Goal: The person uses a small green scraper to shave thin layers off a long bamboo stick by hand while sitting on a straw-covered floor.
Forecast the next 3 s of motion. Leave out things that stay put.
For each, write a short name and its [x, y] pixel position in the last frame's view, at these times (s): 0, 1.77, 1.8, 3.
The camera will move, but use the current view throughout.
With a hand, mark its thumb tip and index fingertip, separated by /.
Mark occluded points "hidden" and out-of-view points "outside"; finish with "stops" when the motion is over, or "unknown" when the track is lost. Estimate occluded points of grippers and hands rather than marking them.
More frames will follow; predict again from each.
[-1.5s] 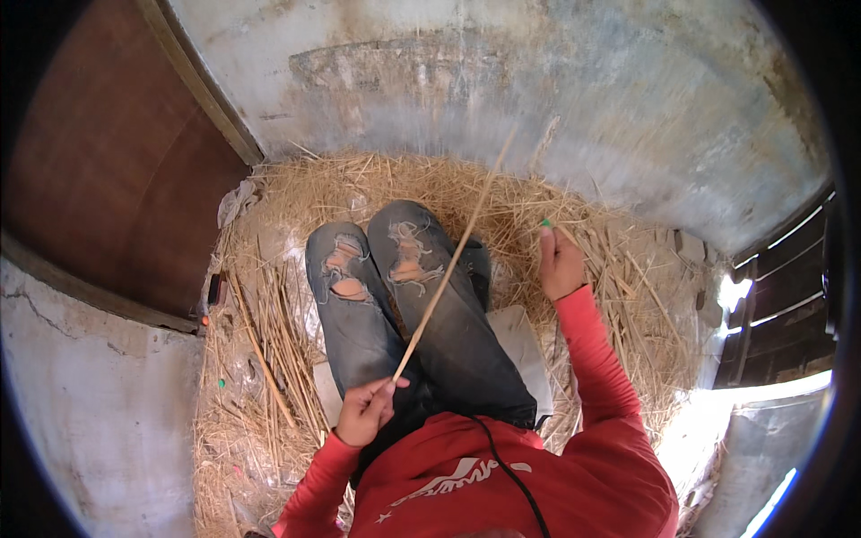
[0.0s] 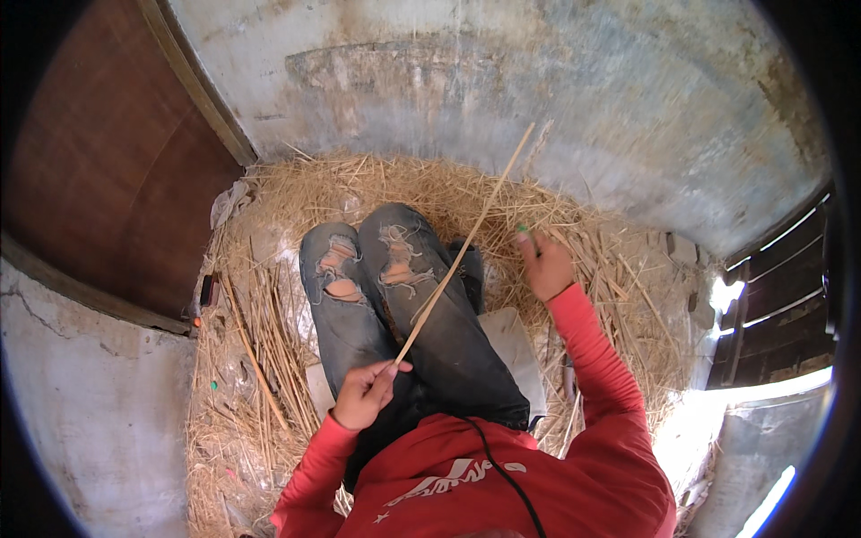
long thin bamboo stick: [468, 242] [473, 252] [466, 274] [445, 286]
small green scraper: [522, 230] [507, 230] [522, 225] [533, 188]
left hand: [393, 367]/[409, 369] [386, 371]/[392, 363] [380, 378]/[386, 371] [348, 403]/[349, 393]
right hand: [521, 239]/[526, 244] [509, 230]/[514, 237] [523, 225]/[528, 233] [545, 194]/[548, 204]

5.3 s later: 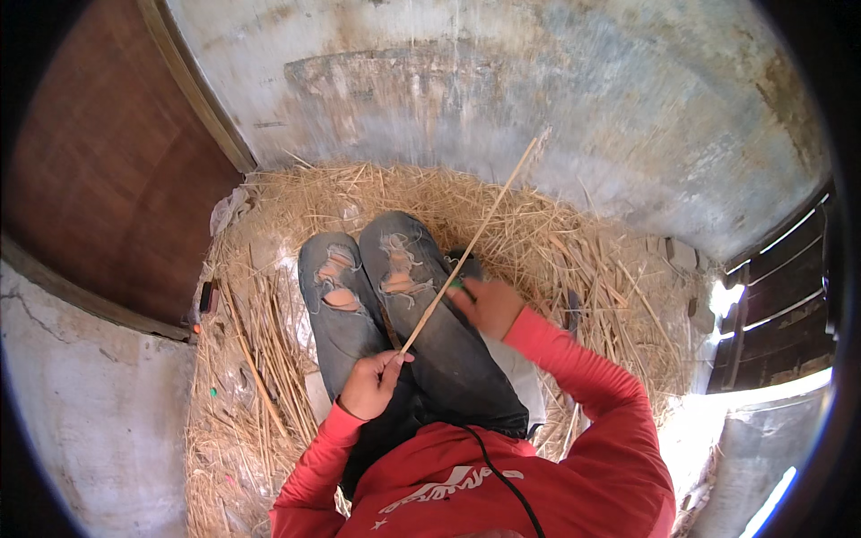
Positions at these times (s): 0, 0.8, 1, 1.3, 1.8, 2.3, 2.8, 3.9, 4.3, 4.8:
long thin bamboo stick: [472, 245] [470, 243] [465, 247] [462, 265] [469, 249] [470, 249] [445, 291] [471, 247] [453, 276] [451, 280]
small green scraper: [455, 284] [449, 282] [469, 249] [513, 208] [461, 272] [446, 284] [541, 193] [445, 300] [545, 198] [594, 358]
left hand: [400, 359]/[410, 361] [402, 354]/[409, 353] [395, 360]/[403, 358] [372, 382]/[380, 379] [395, 359]/[402, 357] [389, 365]/[398, 363] [343, 404]/[352, 401] [396, 363]/[396, 349] [360, 390]/[359, 377] [348, 400]/[350, 391]
right hand: [457, 287]/[473, 290] [450, 288]/[465, 290] [466, 261]/[480, 269] [505, 218]/[512, 227] [458, 282]/[474, 289] [450, 288]/[468, 292] [542, 193]/[545, 205] [448, 305]/[467, 306] [547, 201]/[549, 210] [578, 358]/[597, 357]

